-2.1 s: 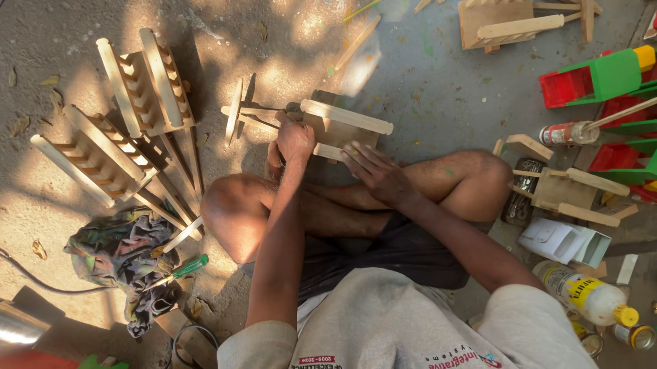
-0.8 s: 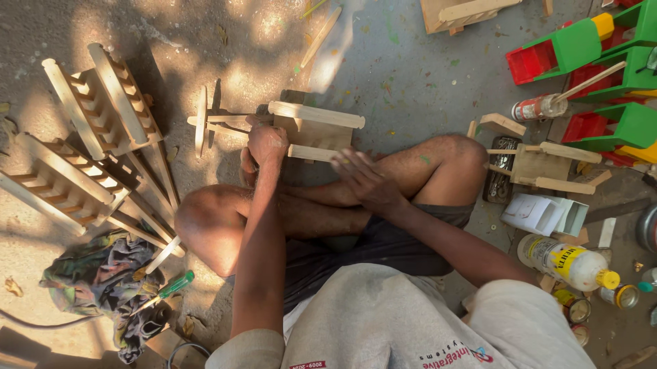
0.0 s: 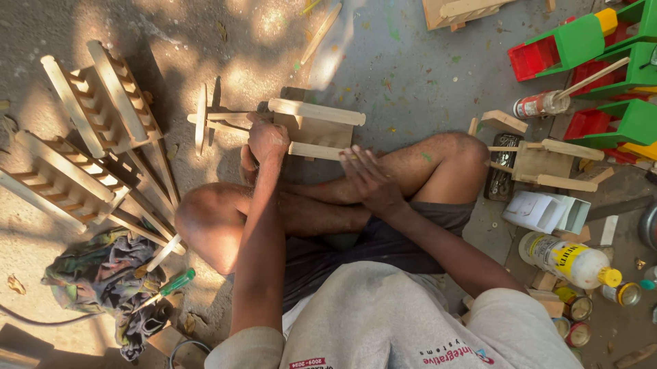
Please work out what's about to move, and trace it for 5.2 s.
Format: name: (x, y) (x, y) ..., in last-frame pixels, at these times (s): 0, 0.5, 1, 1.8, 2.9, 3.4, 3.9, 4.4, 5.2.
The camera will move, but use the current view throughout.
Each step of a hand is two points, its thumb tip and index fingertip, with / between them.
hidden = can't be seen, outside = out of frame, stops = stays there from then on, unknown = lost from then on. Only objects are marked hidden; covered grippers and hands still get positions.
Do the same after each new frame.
unpainted wooden toy cart: (302, 127) (300, 128) (303, 125) (336, 108) (339, 105) stops
left hand: (281, 120)/(253, 113) (283, 120)/(248, 110) (277, 105)/(263, 110) (327, 139)/(309, 97) (320, 127)/(310, 88) (323, 131)/(309, 91) (326, 135)/(311, 94) stops
right hand: (353, 173)/(344, 154) (353, 168)/(341, 150) (350, 165)/(335, 147) (349, 141)/(333, 124) (328, 139)/(308, 128) (337, 140)/(316, 129) (356, 139)/(333, 133) (380, 139)/(359, 133) (360, 124)/(341, 112)

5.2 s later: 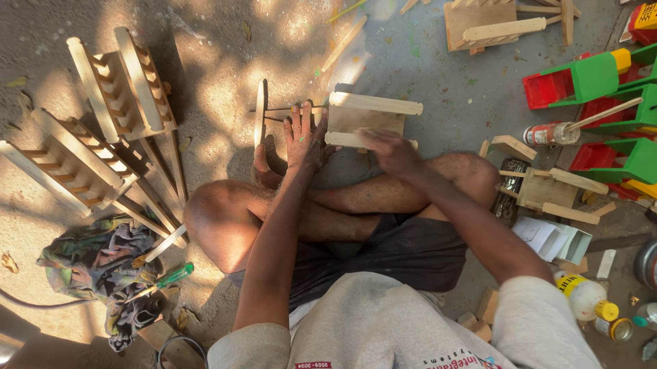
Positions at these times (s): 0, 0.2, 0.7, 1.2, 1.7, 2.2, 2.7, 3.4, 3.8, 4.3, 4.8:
left hand: (341, 149)/(326, 106) (340, 147)/(327, 104) (343, 150)/(329, 104) (343, 149)/(328, 106) (342, 147)/(328, 105) (333, 144)/(327, 106) (333, 145)/(327, 105) (324, 137)/(324, 96) stops
right hand: (375, 143)/(357, 130) (345, 137)/(328, 127) (335, 135)/(321, 129) (348, 137)/(332, 133) (352, 145)/(333, 140) (350, 155)/(331, 146) (354, 156)/(337, 145) (337, 144)/(327, 136) (340, 144)/(334, 137) (335, 133)/(324, 138) (334, 134)/(334, 141)

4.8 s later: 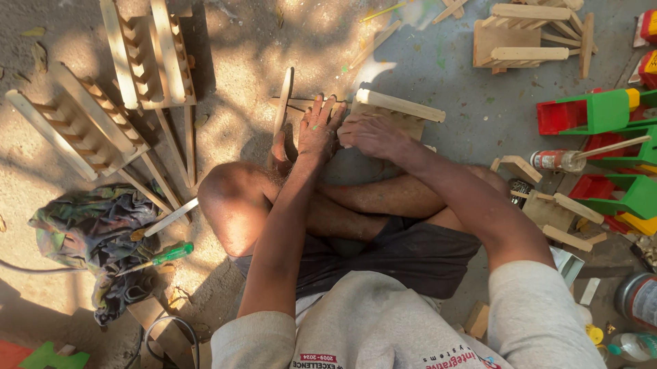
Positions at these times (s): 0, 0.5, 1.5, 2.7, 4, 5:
unpainted wooden toy cart: (377, 114) (374, 116) (356, 127) (353, 127) (342, 114) (344, 116)
small piece of reddish sandpaper: hidden (343, 131) hidden (418, 152) (409, 144) (392, 181)
left hand: (343, 143)/(347, 97) (341, 145)/(344, 99) (328, 158)/(323, 108) (341, 160)/(324, 98) (353, 156)/(343, 131) (351, 156)/(345, 132)
right hand: (352, 138)/(351, 145) (356, 148)/(345, 146) (366, 175)/(371, 153) (416, 160)/(422, 146) (413, 162)/(408, 142) (397, 193)/(401, 174)

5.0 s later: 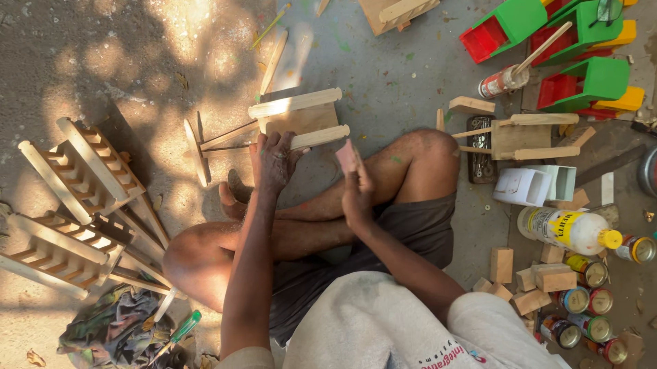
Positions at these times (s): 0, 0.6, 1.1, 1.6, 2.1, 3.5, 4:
unpainted wooden toy cart: (286, 124) (289, 122) (288, 123) (288, 123) (287, 122) (286, 196) (277, 208)
small piece of reddish sandpaper: (347, 157) (352, 131) (362, 128) (364, 135) (366, 107) (341, 164) (342, 193)
left hand: (307, 151)/(293, 136) (310, 151)/(295, 136) (310, 152)/(296, 137) (309, 153)/(296, 139) (309, 154)/(294, 137) (275, 208)/(245, 175) (283, 230)/(255, 229)
right hand: (353, 164)/(354, 148) (355, 132)/(349, 122) (364, 127)/(356, 120) (369, 133)/(363, 133) (371, 111)/(365, 97) (339, 177)/(331, 158) (340, 202)/(335, 187)

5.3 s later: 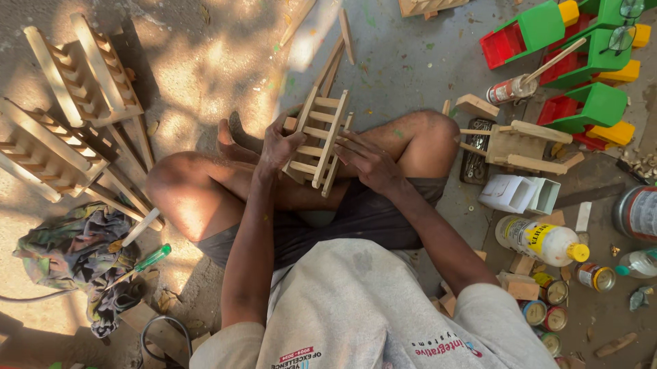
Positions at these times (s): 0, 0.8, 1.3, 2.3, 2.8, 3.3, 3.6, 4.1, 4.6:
unpainted wooden toy cart: (320, 131) (320, 135) (318, 136) (314, 137) (313, 138) (310, 135) (300, 136) (289, 130) (290, 135)
small piece of reddish sandpaper: hidden hidden hidden hidden hidden hidden (329, 132) (316, 132) (313, 138)
left hand: (303, 136)/(301, 108) (303, 142)/(301, 107) (300, 141)/(300, 108) (298, 139)/(297, 106) (295, 141)/(296, 109) (294, 140)/(294, 108) (278, 135)/(281, 108) (254, 135)/(264, 135) (267, 142)/(276, 142)
right hand: (350, 157)/(335, 145) (348, 152)/(339, 137) (344, 162)/(339, 144) (334, 186)/(322, 178) (345, 157)/(331, 143) (343, 150)/(334, 129) (340, 148)/(331, 126) (327, 158)/(319, 136) (320, 159)/(320, 131)

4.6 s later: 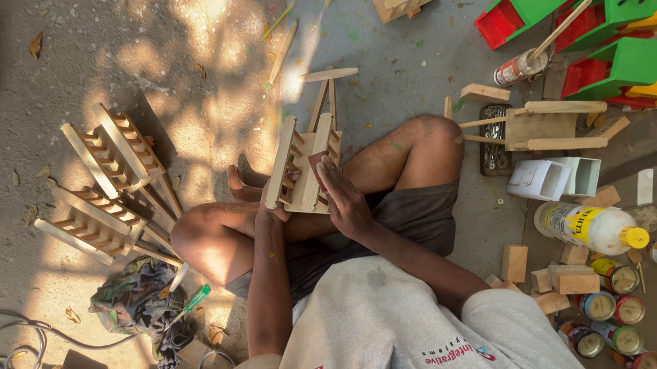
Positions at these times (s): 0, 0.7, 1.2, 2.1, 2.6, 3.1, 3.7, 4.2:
unpainted wooden toy cart: (304, 159) (306, 163) (303, 161) (306, 156) (301, 154) (302, 155) (304, 154) (317, 152)
small piece of reddish sandpaper: (318, 165) (327, 129) (323, 149) (322, 167) (313, 151) (319, 138) (323, 102) (347, 167)
left hand: (284, 170)/(293, 168) (286, 171)/(291, 167) (286, 171)/(294, 168) (283, 171)/(293, 163) (282, 164)/(291, 160) (279, 166)/(291, 163) (280, 166)/(290, 162) (304, 164)/(304, 150)
right hand: (331, 182)/(322, 158) (336, 158)/(333, 126) (335, 164)/(330, 134) (332, 197)/(322, 173) (329, 181)/(318, 155) (330, 159)/(324, 129) (332, 129)/(324, 99) (358, 182)/(348, 160)

